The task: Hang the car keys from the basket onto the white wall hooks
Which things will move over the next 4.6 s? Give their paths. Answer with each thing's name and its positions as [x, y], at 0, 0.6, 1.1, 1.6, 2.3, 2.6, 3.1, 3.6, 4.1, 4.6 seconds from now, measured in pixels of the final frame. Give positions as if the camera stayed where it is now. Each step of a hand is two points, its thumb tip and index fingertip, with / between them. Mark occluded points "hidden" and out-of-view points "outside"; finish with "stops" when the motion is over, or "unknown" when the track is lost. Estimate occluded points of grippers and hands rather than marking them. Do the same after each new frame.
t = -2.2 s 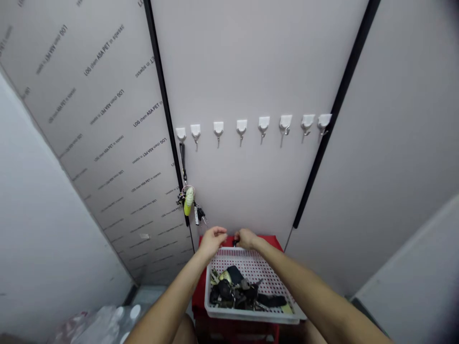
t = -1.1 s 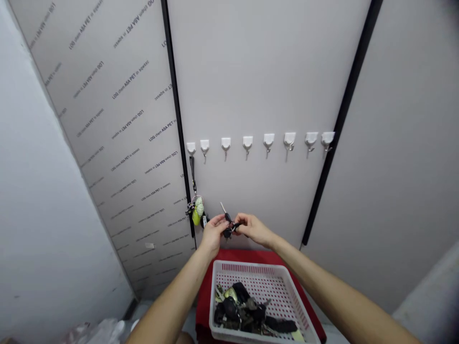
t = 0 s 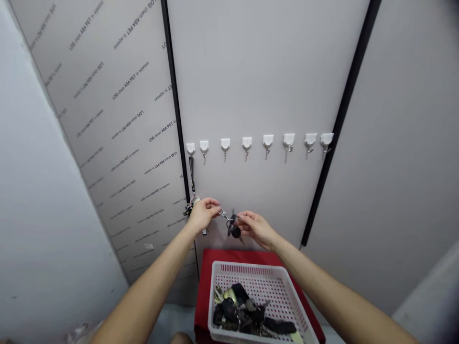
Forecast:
black keys with metal clip: [232, 226] [224, 216] [208, 198] [206, 177] stops
bunch of several black-headed keys: hidden hidden hidden hidden [255, 293] [260, 268] [251, 251] [249, 252] [245, 245] [246, 243]
left hand: [221, 210]/[219, 207] [223, 195]/[221, 191] [209, 178]/[208, 173] [204, 182]/[207, 177] [229, 301]/[234, 302] [244, 290]/[245, 271] [248, 263]/[248, 267] [242, 253]/[241, 258] [242, 258]/[241, 255] [246, 246]/[244, 247]
right hand: [238, 216]/[238, 219] [223, 205]/[223, 210] [207, 185]/[208, 189] [206, 165]/[206, 171] [255, 297]/[254, 291] [258, 259]/[259, 260] [259, 249]/[259, 248] [258, 242]/[261, 244] [253, 238]/[255, 239] [254, 233]/[256, 233]

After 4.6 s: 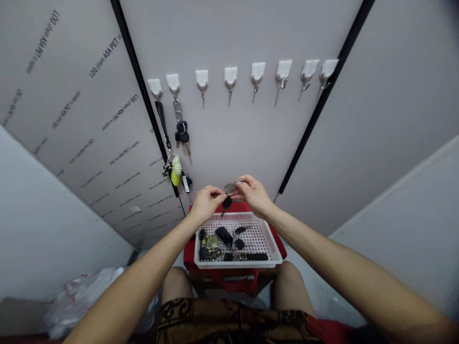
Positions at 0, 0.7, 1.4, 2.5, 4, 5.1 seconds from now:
bunch of several black-headed keys: [229, 195] [217, 185] [206, 107] [203, 112] stops
black car keys on a small ring: hidden [193, 237] [193, 237] [196, 233] [230, 99] [230, 114]
left hand: [227, 197]/[225, 198] [216, 177]/[217, 179] [197, 88]/[201, 92] [192, 239]/[197, 236] [236, 126]/[238, 103] [224, 242]/[226, 229]
right hand: [236, 184]/[238, 183] [230, 181]/[228, 175] [207, 90]/[205, 94] [201, 239]/[198, 231] [234, 86]/[232, 94] [236, 240]/[230, 232]

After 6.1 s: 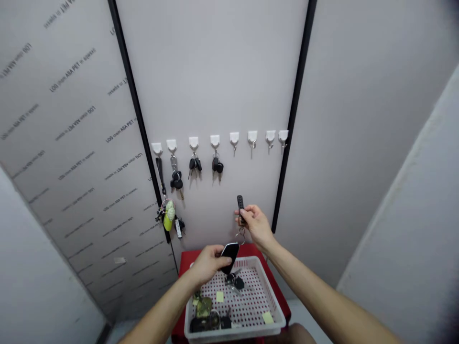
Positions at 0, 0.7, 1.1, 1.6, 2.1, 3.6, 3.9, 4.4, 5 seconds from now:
black smart key fob with leather strap: [231, 252] [237, 198] [236, 191] stops
black car keys on a large ring: [236, 281] [236, 281] [236, 281] [225, 280] [239, 219] [252, 161] stops
key bunch with olive-gold fob: [204, 307] [204, 307] [204, 307] [204, 307] [204, 307] [213, 294] [210, 292] [232, 250] [266, 161]
left hand: [235, 261]/[234, 259] [240, 204]/[242, 205] [227, 227]/[229, 223] [220, 286]/[225, 274] [242, 224]/[243, 216] [205, 289]/[209, 290] [205, 274]/[208, 278] [224, 231]/[226, 235] [254, 197]/[256, 193]
right hand: [241, 209]/[246, 211] [235, 158]/[236, 158] [237, 201]/[235, 195] [231, 279]/[230, 282] [242, 212]/[244, 213] [221, 289]/[217, 284] [220, 275]/[216, 280] [234, 236]/[235, 240] [276, 141]/[278, 144]

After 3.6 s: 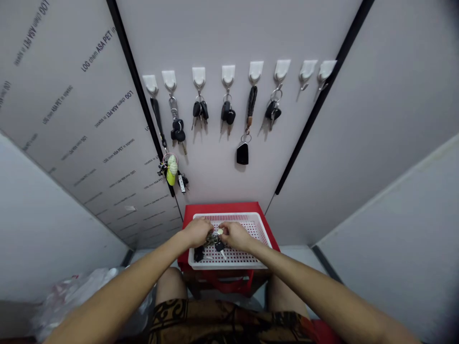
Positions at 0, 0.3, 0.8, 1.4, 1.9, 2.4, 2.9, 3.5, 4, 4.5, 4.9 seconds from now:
key bunch with olive-gold fob: [214, 239] [213, 237] [237, 205] [293, 107] [288, 117] stops
small pair of black keys: [199, 254] [199, 254] [199, 254] [199, 254] [199, 254] [206, 248] [205, 237] [204, 220] [209, 228] [232, 193] [289, 144]
white perforated plastic basket: [230, 241] [230, 241] [230, 241] [230, 241] [230, 241] [230, 241] [234, 252] [229, 228] [233, 229] stops
left hand: [207, 235]/[211, 236] [208, 224]/[210, 227] [230, 186]/[232, 191] [272, 149]/[274, 146] [233, 204]/[236, 200] [204, 246]/[209, 239] [205, 258]/[211, 259] [208, 214]/[207, 211] [211, 216]/[209, 213] [224, 187]/[221, 186] [269, 139]/[266, 137]
right hand: [222, 236]/[218, 232] [222, 225]/[218, 228] [241, 192]/[241, 196] [317, 72]/[319, 76] [300, 127]/[299, 117] [214, 260]/[212, 255] [236, 229]/[233, 223] [237, 206]/[233, 205] [218, 234]/[210, 233] [234, 192]/[235, 196] [282, 158]/[274, 165]

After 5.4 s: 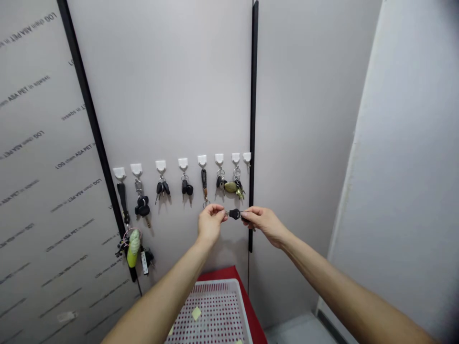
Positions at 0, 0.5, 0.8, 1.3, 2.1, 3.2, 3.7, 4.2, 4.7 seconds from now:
key bunch with neon yellow tag and black strap: [133, 246] [133, 246] [133, 246] [133, 246] [133, 246] [100, 222] [181, 284] [179, 282] [174, 291]
black keys with metal clip: [142, 205] [142, 205] [142, 205] [142, 205] [142, 205] [134, 203] [182, 316] [189, 308] [196, 301]
small pair of black keys: [238, 215] [251, 171] [251, 175] stops
left hand: [225, 212]/[223, 210] [240, 211]/[241, 205] [233, 213]/[234, 208] [200, 217]/[193, 203] [146, 208]/[124, 188] [90, 167]/[94, 172] [163, 237]/[166, 239] [160, 257]/[164, 255] [143, 256]/[146, 256]
right hand: [243, 213]/[243, 219] [252, 166]/[251, 167] [250, 170]/[250, 173] [206, 221]/[210, 224] [177, 207]/[186, 181] [123, 202]/[124, 205] [180, 312]/[179, 298] [167, 306]/[178, 291] [183, 303]/[187, 301]

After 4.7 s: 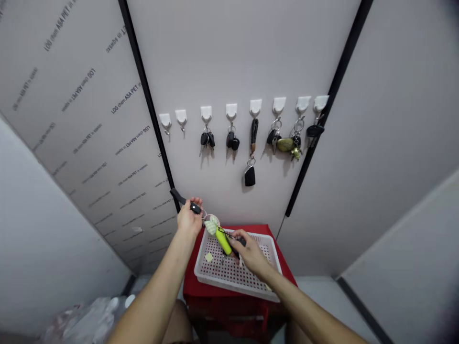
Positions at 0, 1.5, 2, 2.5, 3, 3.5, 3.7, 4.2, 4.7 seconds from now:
key bunch with neon yellow tag and black strap: [217, 232] [229, 269] [229, 269] [222, 251] stops
black keys with metal clip: [238, 244] [246, 253] [250, 260] stops
bunch of several black-headed keys: [207, 140] [207, 140] [207, 140] [207, 140] [207, 139] [204, 115] [201, 128] [225, 201] hidden
black car keys on a small ring: [232, 141] [232, 141] [232, 141] [232, 141] [231, 137] [223, 115] [229, 146] [254, 247] [254, 247]
left hand: [190, 201]/[194, 201] [234, 260]/[235, 258] [233, 255]/[234, 258] [227, 245]/[231, 239] [215, 135]/[199, 130] [207, 111]/[202, 104] [203, 122]/[206, 118] [229, 190]/[235, 187] [265, 142]/[264, 144]
right hand: [228, 243]/[230, 241] [241, 244]/[242, 248] [243, 260]/[238, 254] [248, 238]/[245, 239] [227, 139]/[233, 134] [220, 121]/[221, 122] [226, 157]/[223, 156] [250, 169]/[247, 169] [293, 126]/[300, 117]

